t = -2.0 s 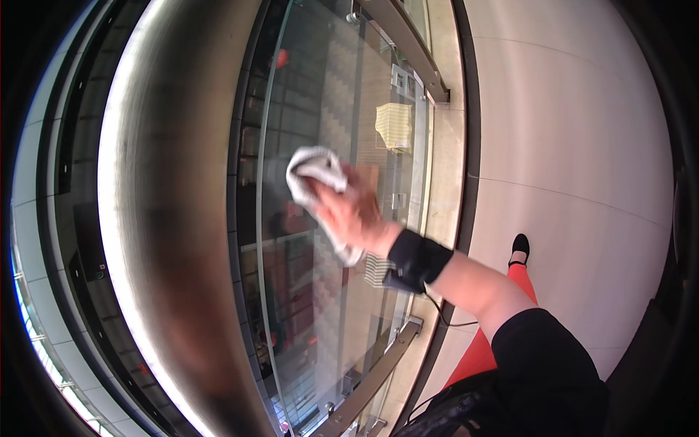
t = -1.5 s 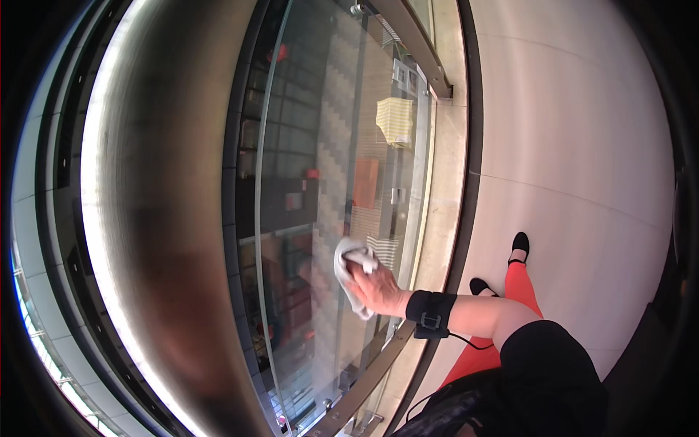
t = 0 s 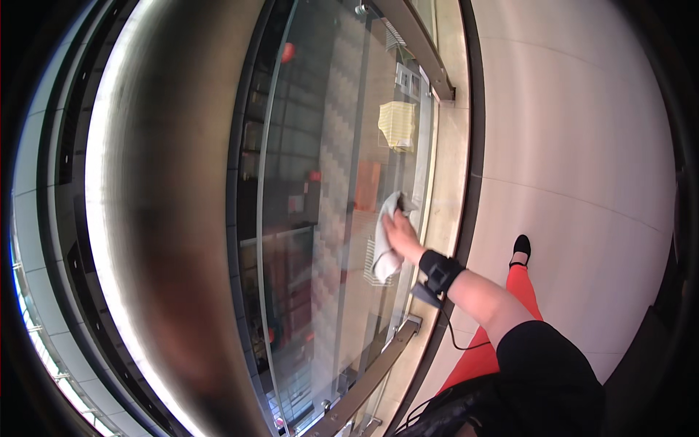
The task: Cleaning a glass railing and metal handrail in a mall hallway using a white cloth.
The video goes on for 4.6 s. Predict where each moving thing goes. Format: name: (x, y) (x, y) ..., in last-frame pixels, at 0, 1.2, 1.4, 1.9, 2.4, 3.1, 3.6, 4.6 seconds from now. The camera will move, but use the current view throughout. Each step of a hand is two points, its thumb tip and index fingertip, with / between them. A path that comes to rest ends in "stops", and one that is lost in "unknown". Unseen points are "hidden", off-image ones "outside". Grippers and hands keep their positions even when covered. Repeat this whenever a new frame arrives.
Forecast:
white cloth: (388, 235) (428, 256) (447, 239) (359, 133) (342, 75) outside outside (380, 54)
left hand: outside outside (421, 321)/(399, 282) (369, 150)/(353, 130) (351, 95)/(348, 71) (318, 5)/outside (331, 14)/(330, 4) (388, 68)/(386, 56)
right hand: (383, 213)/(389, 200) (439, 215)/(417, 224) (458, 210)/(436, 208) (554, 185)/(542, 183) (545, 237)/(541, 242) (525, 263)/(521, 266) (528, 272)/(525, 275) (527, 283)/(521, 285)

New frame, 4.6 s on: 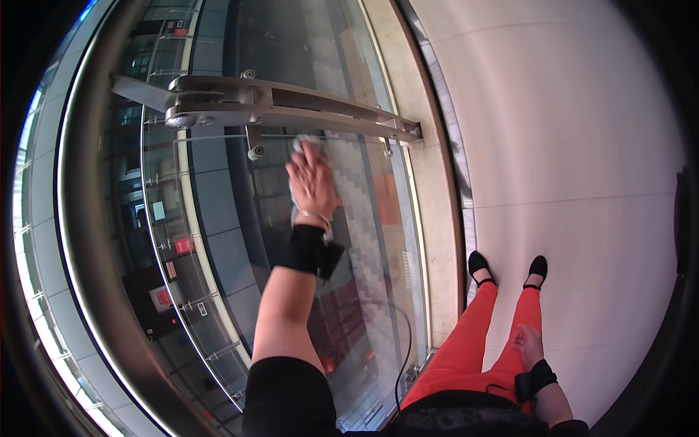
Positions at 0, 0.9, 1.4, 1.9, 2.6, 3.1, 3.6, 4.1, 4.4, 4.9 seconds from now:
white cloth: (307, 155) (370, 213) (335, 145) (384, 263) (317, 196) (360, 279) (372, 310) (354, 354) (273, 314) (258, 330)
left hand: (320, 169)/(315, 153) (379, 213)/(377, 202) (346, 150)/(341, 140) (392, 262)/(392, 253) (328, 204)/(323, 196) (371, 276)/(371, 264) (381, 310)/(381, 297) (367, 348)/(365, 336) (280, 325)/(266, 305) (272, 339)/(255, 327)
right hand: (524, 323)/(519, 325) (527, 329)/(519, 330) (524, 333)/(516, 334) (525, 334)/(518, 334) (527, 328)/(520, 329) (530, 330)/(522, 331) (536, 325)/(529, 326) (541, 318)/(536, 319) (540, 319)/(537, 322) (528, 331)/(527, 333)

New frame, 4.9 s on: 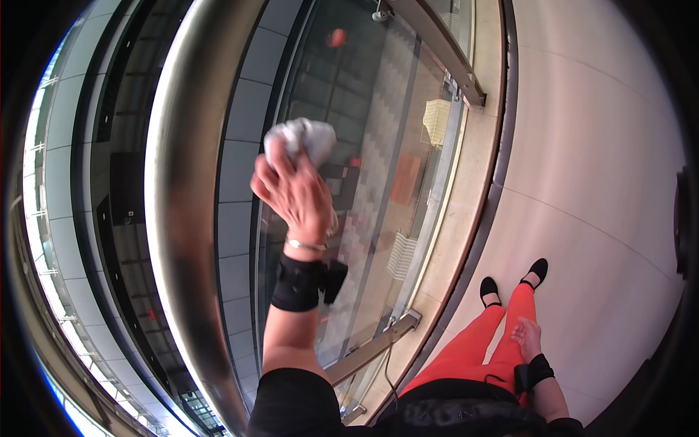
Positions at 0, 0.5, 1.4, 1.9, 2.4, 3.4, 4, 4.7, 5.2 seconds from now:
white cloth: (301, 146) (283, 198) (353, 204) (335, 160) (356, 146) (380, 165) (398, 152) (407, 225) (397, 207)
left hand: (307, 166)/(301, 139) (285, 221)/(274, 197) (364, 215)/(364, 196) (343, 182)/(346, 169) (362, 162)/(358, 136) (389, 181)/(389, 164) (402, 163)/(404, 149) (399, 215)/(405, 205) (423, 211)/(426, 204)
right hand: (523, 316)/(520, 318) (515, 319)/(512, 321) (523, 326)/(520, 328) (513, 328)/(509, 329) (516, 330)/(512, 332) (514, 333)/(508, 332) (512, 331)/(504, 329) (514, 328)/(505, 327) (529, 331)/(520, 330)

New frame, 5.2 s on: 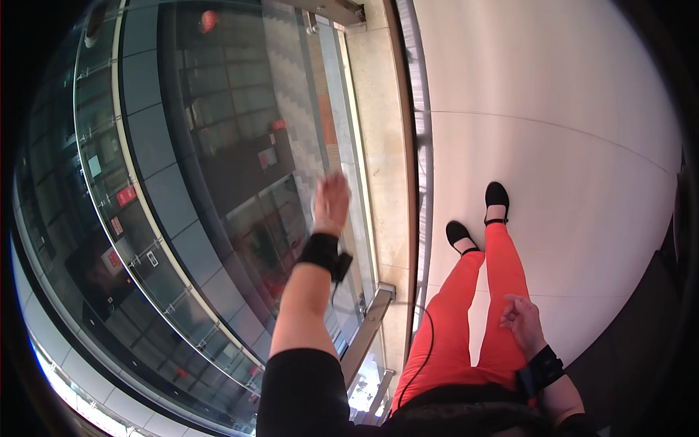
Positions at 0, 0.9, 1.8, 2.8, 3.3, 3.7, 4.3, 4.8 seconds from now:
white cloth: (328, 192) (355, 175) (362, 228) (332, 261) (311, 277) (244, 274) (237, 327) (232, 357)
left hand: (361, 184)/(360, 173) (358, 186)/(358, 175) (366, 229)/(366, 223) (342, 263)/(342, 249) (311, 281)/(308, 266) (257, 283)/(246, 271) (249, 333)/(235, 326) (245, 362)/(231, 358)
right hand: (528, 299)/(517, 297) (503, 305)/(493, 301) (496, 312)/(486, 308) (498, 326)/(491, 324) (497, 325)/(490, 323) (504, 323)/(497, 322) (502, 319)/(496, 318) (491, 312)/(484, 306)

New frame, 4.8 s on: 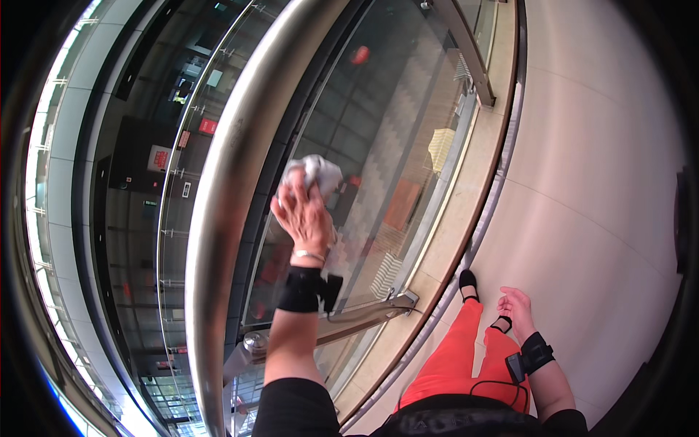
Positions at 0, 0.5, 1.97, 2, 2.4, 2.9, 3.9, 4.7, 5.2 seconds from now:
white cloth: (312, 179) (327, 160) (316, 197) (317, 185) (304, 223) (318, 199) (327, 191) (404, 206) (384, 129)
left hand: (314, 196)/(312, 178) (330, 172)/(329, 151) (231, 373)/(184, 340) (231, 373)/(185, 338) (224, 370)/(187, 340) (233, 374)/(189, 343) (225, 383)/(181, 353) (227, 380)/(189, 350) (224, 377)/(188, 348)
right hand: (509, 290)/(502, 288) (489, 302)/(481, 300) (313, 209)/(311, 191) (314, 205)/(312, 189) (305, 245)/(299, 225) (311, 219)/(307, 197) (324, 211)/(331, 205) (399, 189)/(410, 182) (374, 118)/(384, 102)

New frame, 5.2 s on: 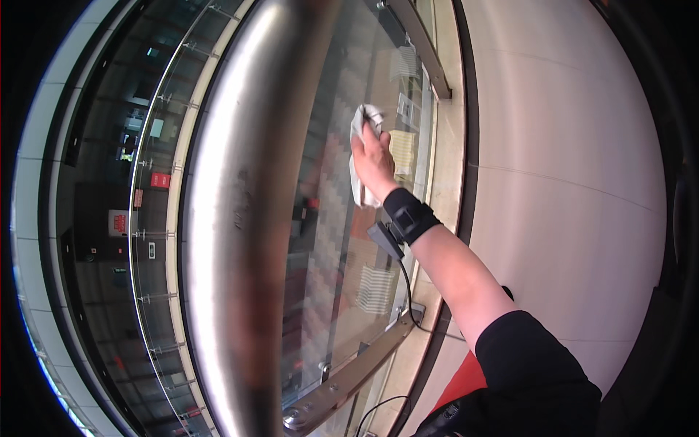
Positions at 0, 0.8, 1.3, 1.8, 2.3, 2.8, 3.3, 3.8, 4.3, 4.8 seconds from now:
white cloth: (365, 147) (338, 182) (288, 238) (222, 400) (236, 415) outside (299, 421) (306, 414) outside outside
left hand: outside outside outside/(236, 435) (293, 435)/(235, 430) outside outside outside outside outside outside
right hand: (352, 138)/(358, 117) (322, 150)/(313, 140) (306, 162)/(260, 188) (239, 433)/(243, 415) outside/(254, 429) outside (279, 428)/(290, 400) (306, 395)/(284, 374) outside outside

